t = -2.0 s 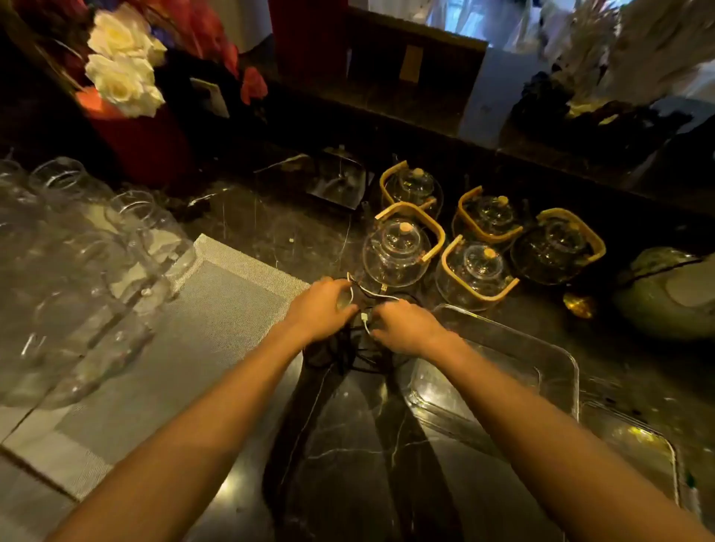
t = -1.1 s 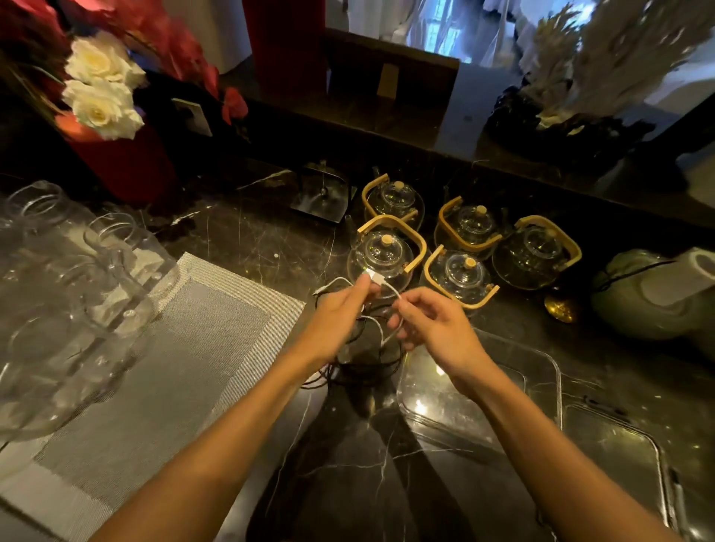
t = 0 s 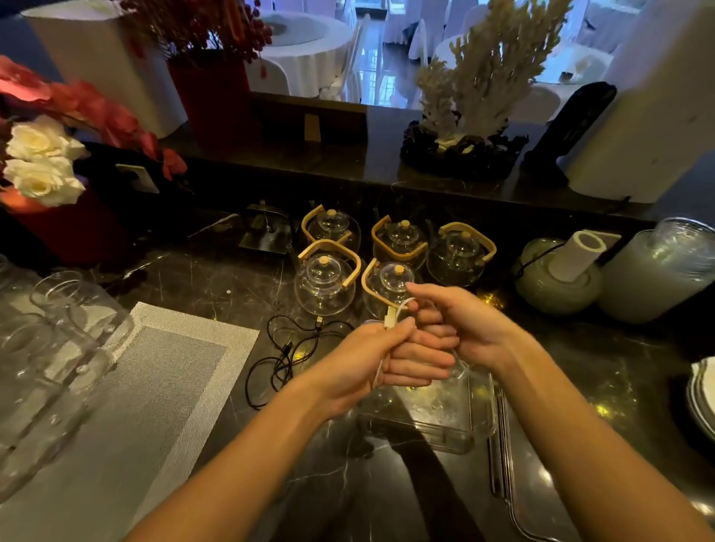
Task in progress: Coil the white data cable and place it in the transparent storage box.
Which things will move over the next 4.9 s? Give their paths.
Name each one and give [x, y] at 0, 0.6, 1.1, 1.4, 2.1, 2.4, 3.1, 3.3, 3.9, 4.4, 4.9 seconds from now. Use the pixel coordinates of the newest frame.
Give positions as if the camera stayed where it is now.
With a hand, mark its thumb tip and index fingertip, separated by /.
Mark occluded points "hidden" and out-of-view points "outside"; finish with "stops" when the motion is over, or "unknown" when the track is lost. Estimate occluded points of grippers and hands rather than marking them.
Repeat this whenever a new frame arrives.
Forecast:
white data cable: [391, 335] [378, 337] [404, 371] [398, 363] [401, 355] [400, 363] [401, 355] [392, 351] [425, 362] [422, 369] [412, 373]
left hand: [412, 316]/[443, 343] [370, 282]/[400, 279] [426, 337]/[455, 374] [413, 331]/[440, 361] [422, 319]/[410, 350] [425, 321]/[424, 352] [384, 316]/[393, 354] [374, 312]/[385, 351] [412, 317]/[414, 363] [414, 336]/[413, 373] [406, 336]/[412, 377]
right hand: [404, 289]/[407, 310] [388, 374]/[387, 413] [426, 331]/[438, 357] [418, 332]/[418, 353] [417, 384]/[416, 380] [416, 382]/[408, 379] [408, 390]/[411, 392] [405, 406]/[403, 402] [428, 381]/[416, 374] [415, 375]/[414, 382] [447, 364]/[437, 355]

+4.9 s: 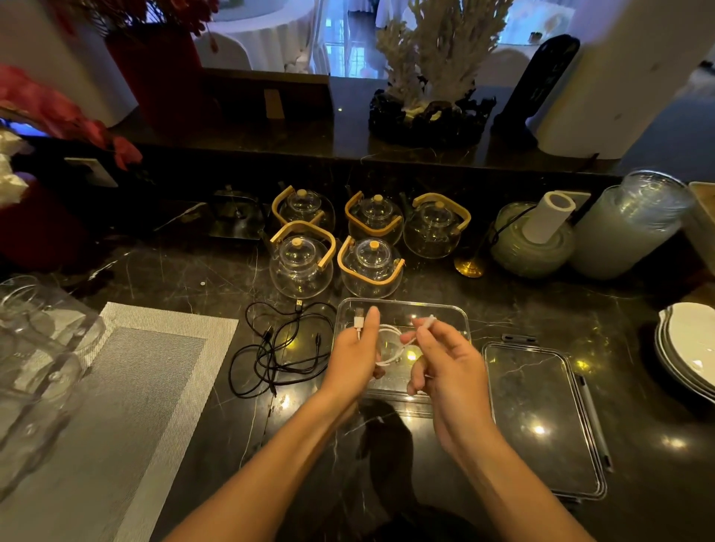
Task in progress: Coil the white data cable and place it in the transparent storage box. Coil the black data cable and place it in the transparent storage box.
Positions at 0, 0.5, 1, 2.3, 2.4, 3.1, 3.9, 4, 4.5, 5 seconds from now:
white data cable: [388, 344] [388, 347] [402, 346] [387, 340] [386, 340] [383, 340] [369, 341] stops
long black data cable: [273, 351] [273, 351] [273, 351] [273, 351] [273, 351] [273, 351] [273, 351] [273, 351] [271, 351] [253, 342]
left hand: [381, 308]/[389, 349] [392, 307]/[383, 340] [397, 321]/[396, 357] [375, 340]/[380, 344] [371, 338]/[380, 339] [366, 336]/[373, 327] [279, 313]/[275, 305] [271, 322]/[264, 315] [268, 341]/[268, 336] [260, 283]/[257, 279]
right hand: [422, 333]/[413, 325] [402, 352]/[404, 360] [399, 346]/[397, 339] [395, 341]/[401, 341] [396, 340]/[400, 340] [390, 338]/[396, 343] [335, 296]/[335, 295] [314, 298]/[314, 296] [291, 341]/[279, 346] [267, 343]/[260, 339]

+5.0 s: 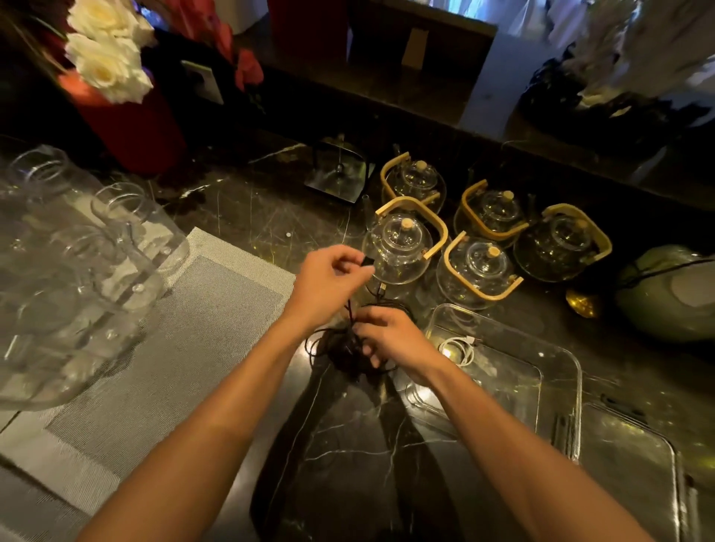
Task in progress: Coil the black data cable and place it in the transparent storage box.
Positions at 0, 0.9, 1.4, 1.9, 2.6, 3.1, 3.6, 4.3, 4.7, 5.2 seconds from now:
long black data cable: [350, 330] [433, 435] [519, 487] [535, 470] [526, 485] [513, 406] [530, 415] [561, 421] [531, 401] [532, 388]
left hand: [374, 267]/[370, 261] [484, 233]/[501, 233] [558, 306]/[563, 339] [551, 279]/[587, 304] [578, 331]/[621, 408] [512, 321]/[543, 397] [557, 304]/[590, 317] [552, 330]/[554, 402] [549, 293]/[559, 281] [555, 291]/[594, 299]
right hand: [356, 329]/[348, 321] [453, 358]/[431, 389] [552, 419]/[551, 456] [540, 414]/[563, 461] [529, 378]/[539, 398] [542, 369]/[505, 375] [501, 438]/[505, 491] [551, 367]/[541, 389] [490, 428]/[470, 450] [575, 396]/[562, 408]

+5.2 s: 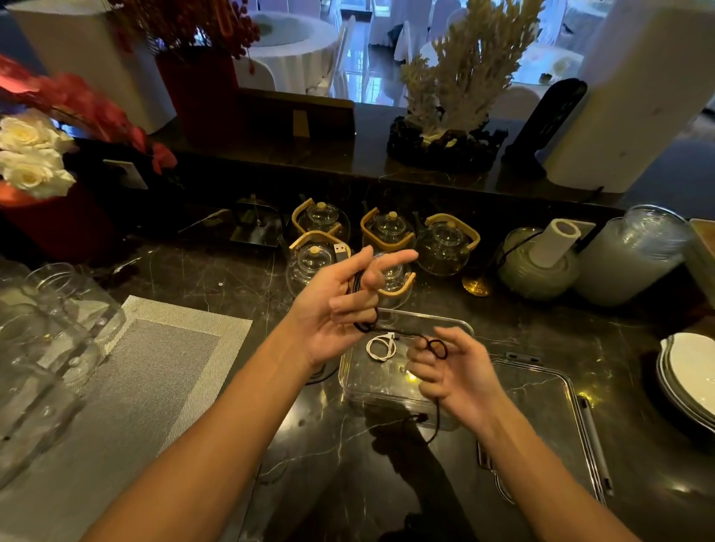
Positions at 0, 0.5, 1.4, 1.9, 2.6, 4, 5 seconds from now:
long black data cable: [378, 322] [315, 284] [372, 315] [393, 342] [385, 354] [394, 338] [383, 324]
left hand: [370, 251]/[408, 256] [263, 231]/[281, 218] [376, 257]/[409, 261] [402, 302]/[421, 346] [396, 287]/[384, 312] [394, 283]/[407, 310] [383, 262]/[415, 275]
right hand: [429, 331]/[426, 345] [449, 319]/[461, 336] [374, 342]/[393, 377] [405, 302]/[406, 323] [396, 341]/[386, 347] [408, 328]/[397, 336] [390, 360]/[413, 396]

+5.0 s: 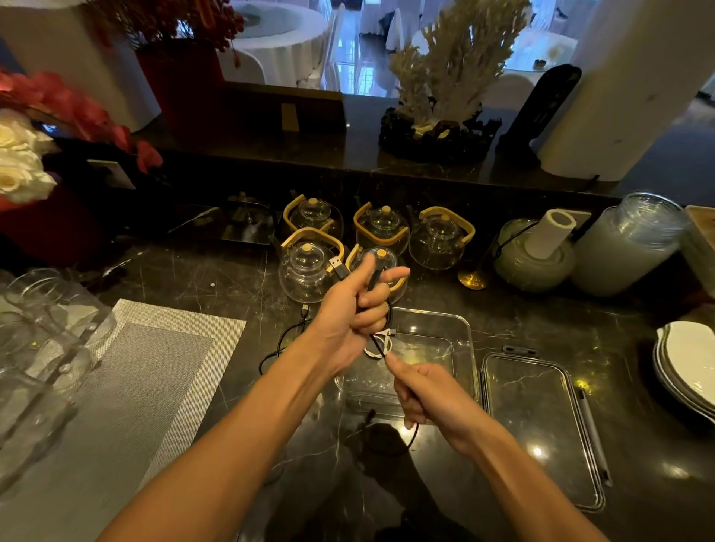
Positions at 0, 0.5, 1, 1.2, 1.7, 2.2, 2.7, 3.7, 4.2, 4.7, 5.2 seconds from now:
long black data cable: [377, 324] [387, 340] [391, 333] [391, 327] [393, 353] [404, 334] [415, 337] [396, 341] [397, 341] [401, 339] [395, 342]
left hand: [375, 260]/[408, 272] [397, 316]/[415, 339] [394, 295]/[411, 303] [384, 288]/[402, 289] [406, 325]/[419, 344] [395, 297]/[394, 314] [407, 295]/[406, 313] [398, 305]/[399, 320] [395, 304]/[400, 320] stops
right hand: [384, 360]/[409, 396] [417, 301]/[407, 320] [393, 351]/[388, 324] [392, 363]/[391, 381] [426, 327]/[452, 340] [467, 299]/[465, 315] [421, 328]/[409, 325] [414, 341]/[393, 343] [415, 340]/[393, 338] [403, 333]/[419, 319] [420, 314]/[412, 308]

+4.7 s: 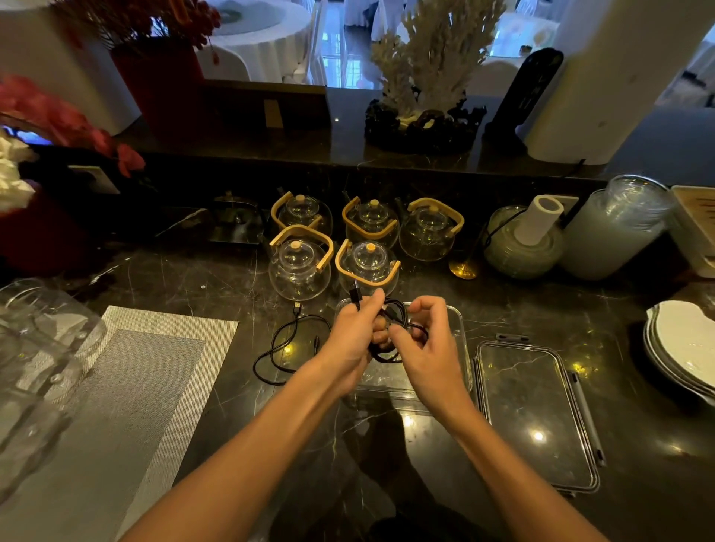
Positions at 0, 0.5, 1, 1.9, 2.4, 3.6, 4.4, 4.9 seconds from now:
long black data cable: [390, 332] [385, 335] [385, 332] [382, 326] [389, 339] [392, 340] [400, 342] [406, 343]
left hand: [383, 294]/[382, 312] [379, 297]/[385, 315] [384, 290]/[388, 306] [368, 291]/[377, 305] [383, 306]/[387, 328] [395, 307]/[385, 326] [397, 334]/[392, 329] [401, 335]/[401, 336]
right hand: [392, 326]/[407, 311] [409, 306]/[400, 301] [429, 306]/[425, 307] [381, 315]/[381, 329] [420, 288]/[404, 300] [398, 330]/[398, 323] [407, 330]/[412, 330] [416, 336]/[419, 336]

